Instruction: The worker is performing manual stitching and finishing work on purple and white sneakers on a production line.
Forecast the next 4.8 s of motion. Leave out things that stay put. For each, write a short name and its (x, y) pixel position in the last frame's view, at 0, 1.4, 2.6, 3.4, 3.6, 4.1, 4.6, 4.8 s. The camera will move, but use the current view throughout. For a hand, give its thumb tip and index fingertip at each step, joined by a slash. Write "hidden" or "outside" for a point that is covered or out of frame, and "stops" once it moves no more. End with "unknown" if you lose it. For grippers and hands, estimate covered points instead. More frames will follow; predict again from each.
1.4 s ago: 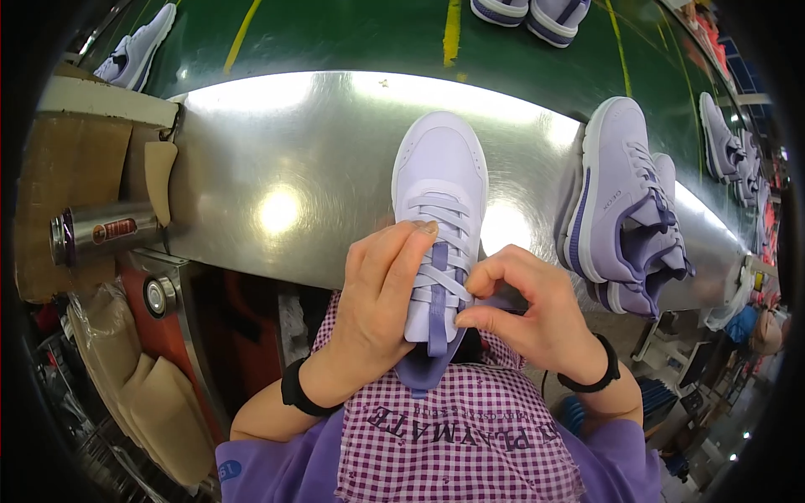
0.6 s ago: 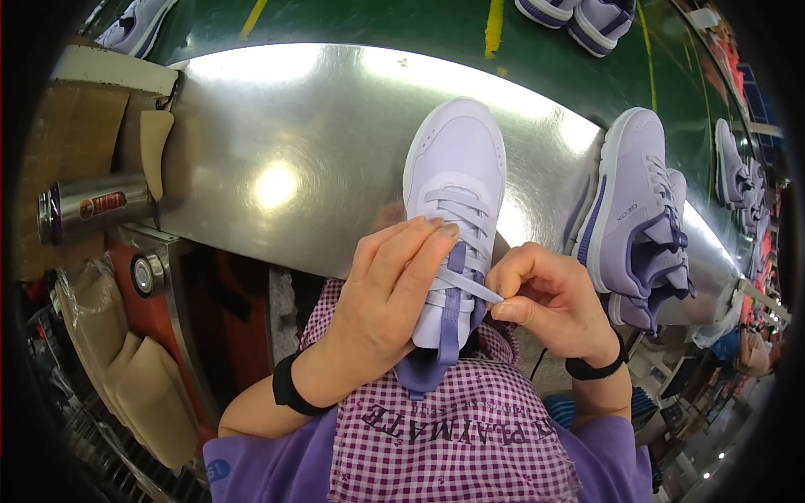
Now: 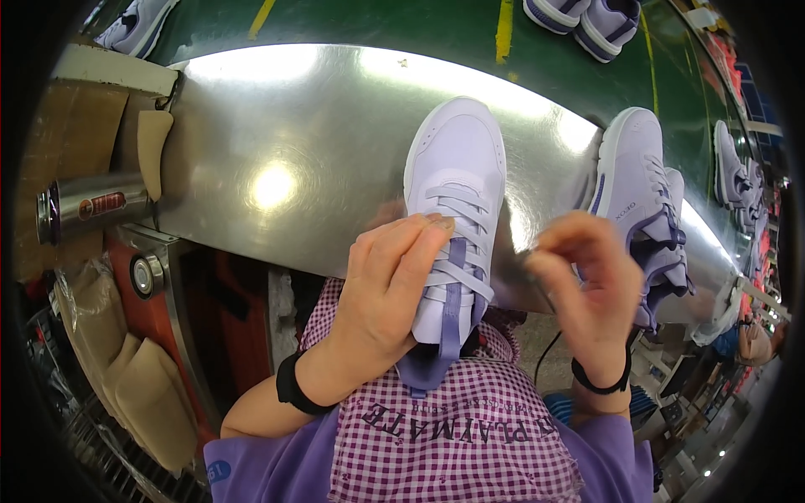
lavender and white sneaker: (453, 239) (447, 237) (530, 174) (528, 165) (524, 155) stops
lavender and white sneaker: (145, 25) (145, 25) outside (297, 45) (352, 129) (373, 190) (374, 186) (360, 237)
left hand: (442, 286)/(451, 225) (445, 284)/(463, 257) (171, 17)/(165, 14) (323, 111)/(341, 94) (401, 258)/(424, 239) (386, 234)/(390, 206) (398, 248)/(419, 228) (370, 276)/(351, 218)
right hand: (522, 275)/(535, 254) (476, 293)/(489, 233) (480, 281)/(538, 253) (477, 264)/(544, 230) (479, 253)/(546, 214) (412, 322)/(444, 294) (383, 307)/(395, 295) (373, 385)/(369, 367)

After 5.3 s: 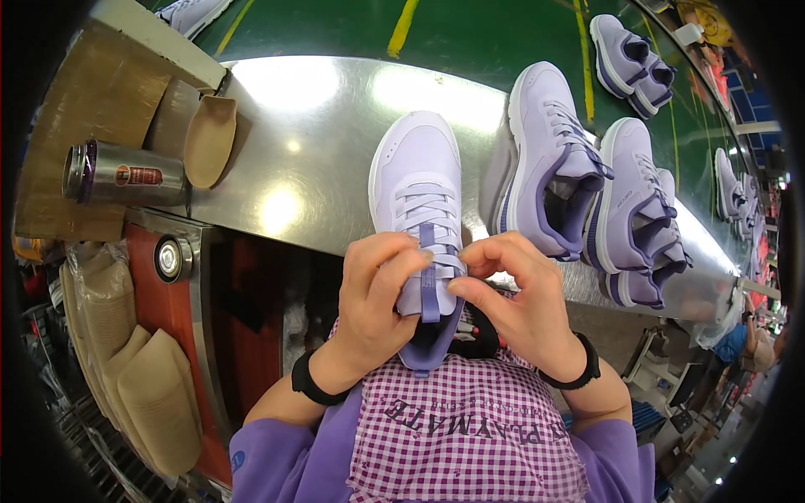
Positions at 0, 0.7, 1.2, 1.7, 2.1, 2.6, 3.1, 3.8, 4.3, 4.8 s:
lavender and white sneaker: (551, 166) (551, 166) (551, 166) (551, 166) (551, 166) (551, 166) (551, 166) (551, 166) (536, 144) (557, 59)
lavender and white sneaker: (420, 234) (423, 227) (420, 221) (420, 214) (421, 217) (391, 240) (394, 242) (426, 175) (457, 120) (500, 26)
left hand: (424, 285)/(425, 240) (431, 282)/(436, 215) (439, 283)/(433, 215) (440, 264)/(403, 195) (402, 262)/(400, 227) (389, 292)/(375, 288) (356, 266)/(355, 262) (415, 222)/(378, 149) (478, 264)/(491, 190) (546, 97)/(532, 53)
right hand: (456, 287)/(467, 258) (469, 282)/(481, 267) (493, 295)/(469, 195) (449, 301)/(470, 206) (452, 272)/(467, 197) (433, 301)/(442, 226) (438, 305)/(444, 230) (534, 275)/(569, 241) (507, 257)/(527, 202) (513, 240)/(536, 207)

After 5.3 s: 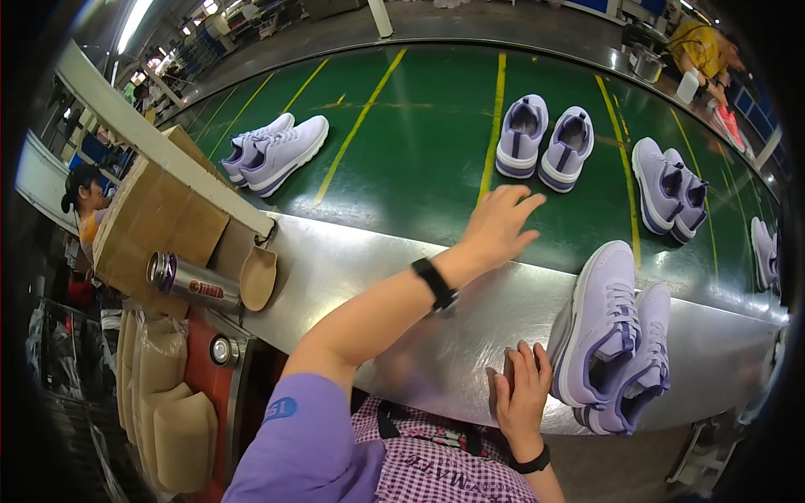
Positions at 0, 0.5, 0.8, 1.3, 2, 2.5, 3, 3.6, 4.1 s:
lavender and white sneaker: (286, 155) (286, 155) (294, 152) (298, 155) (356, 212) (381, 300) (433, 363) (427, 378) (432, 380)
lavender and white sneaker: (255, 145) (255, 145) (262, 139) (271, 139) (327, 184) (324, 268) (326, 281) stops
left hand: (531, 232)/(538, 194) (296, 143)/(285, 136) (250, 152)/(242, 155) (256, 160)/(253, 161) (323, 206)/(317, 193) (375, 349)/(358, 321) (444, 457)/(439, 435) (422, 425)/(431, 416) (430, 413)/(429, 378)
right hand: (497, 379)/(512, 355) (502, 379)/(517, 355) (505, 389)/(522, 362) (499, 388)/(517, 359) (489, 368)/(504, 341) (485, 365)/(500, 340) (451, 412)/(469, 363) (446, 426)/(452, 395) (444, 421)/(456, 419)

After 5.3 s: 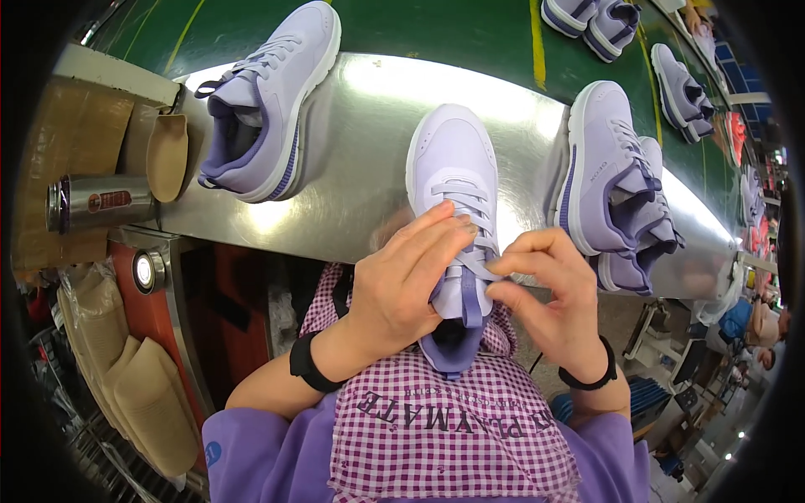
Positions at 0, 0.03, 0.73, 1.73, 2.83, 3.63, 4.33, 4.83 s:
lavender and white sneaker: (454, 233) (454, 233) (452, 225) (444, 236) (426, 226) (423, 231) (427, 229) (458, 168)
left hand: (465, 275)/(464, 229) (465, 274)/(464, 230) (462, 277)/(464, 235) (432, 304)/(420, 266) (408, 296)/(391, 277) (439, 281)/(453, 247) (442, 280)/(438, 242) (261, 192)/(240, 151)
right hand: (492, 293)/(496, 264) (495, 290)/(499, 262) (523, 258)/(511, 270) (459, 296)/(492, 218) (444, 282)/(475, 211) (462, 281)/(477, 212) (459, 286)/(486, 215) (502, 210)/(522, 138)

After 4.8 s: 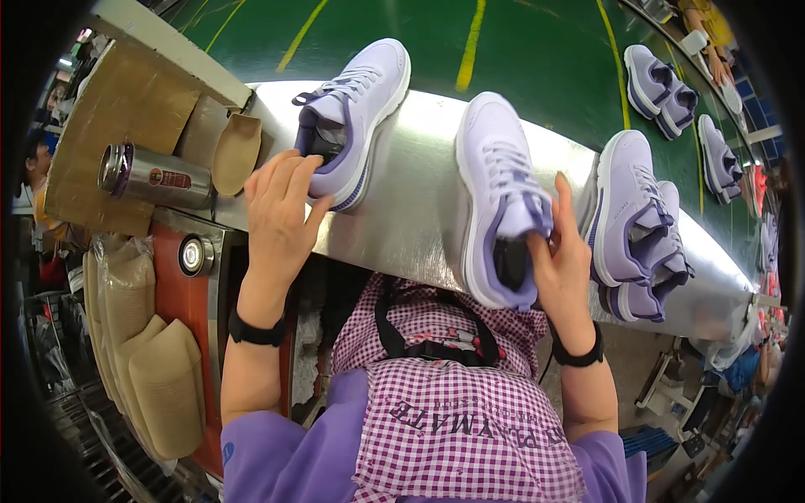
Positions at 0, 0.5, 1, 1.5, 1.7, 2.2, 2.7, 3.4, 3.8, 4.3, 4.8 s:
lavender and white sneaker: (352, 123) (382, 209) (385, 208) (373, 249) (373, 257) (369, 256) (377, 254) (388, 247) (374, 253) stops
left hand: (329, 200)/(320, 160) (434, 298)/(416, 269) (417, 259)/(429, 237) (372, 285)/(340, 229) (387, 299)/(343, 244) (400, 304)/(357, 240) (397, 304)/(373, 239) (383, 318)/(354, 253) (363, 295)/(355, 279) (344, 285)/(347, 293) (369, 310)/(351, 291)
right hand: (537, 240)/(557, 178) (526, 279)/(545, 228) (403, 304)/(406, 288) (393, 366)/(386, 346) (414, 309)/(413, 282) (403, 311)/(405, 289) (419, 315)/(430, 306) (419, 297)/(431, 222) (407, 309)/(416, 231) (402, 312)/(411, 228) (403, 305)/(414, 224)

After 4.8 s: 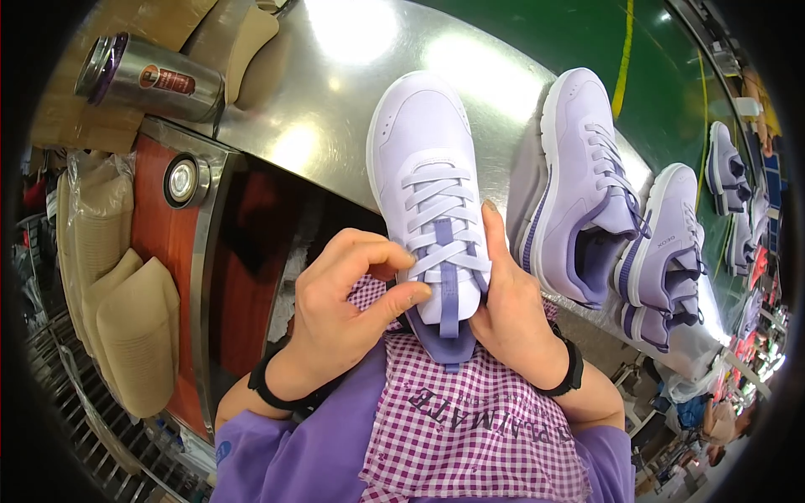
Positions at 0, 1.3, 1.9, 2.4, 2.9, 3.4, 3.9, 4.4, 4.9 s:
lavender and white sneaker: (431, 214) (418, 206) (431, 210) (431, 210) (436, 210) (446, 208) (443, 203) stops
left hand: (421, 290)/(400, 263) (424, 303)/(398, 230) (427, 260)/(408, 187) (435, 267)/(414, 197) (435, 266)/(422, 199) (449, 253)/(428, 180) (445, 256)/(437, 200) (444, 264)/(417, 190) (420, 248)/(412, 194)
right hand: (446, 282)/(487, 196) (443, 285)/(488, 199) (473, 243)/(478, 222) (460, 266)/(479, 246) (466, 250)/(480, 257) (517, 262)/(537, 193) (463, 283)/(509, 191) (477, 270)/(505, 208) (473, 275)/(500, 198)

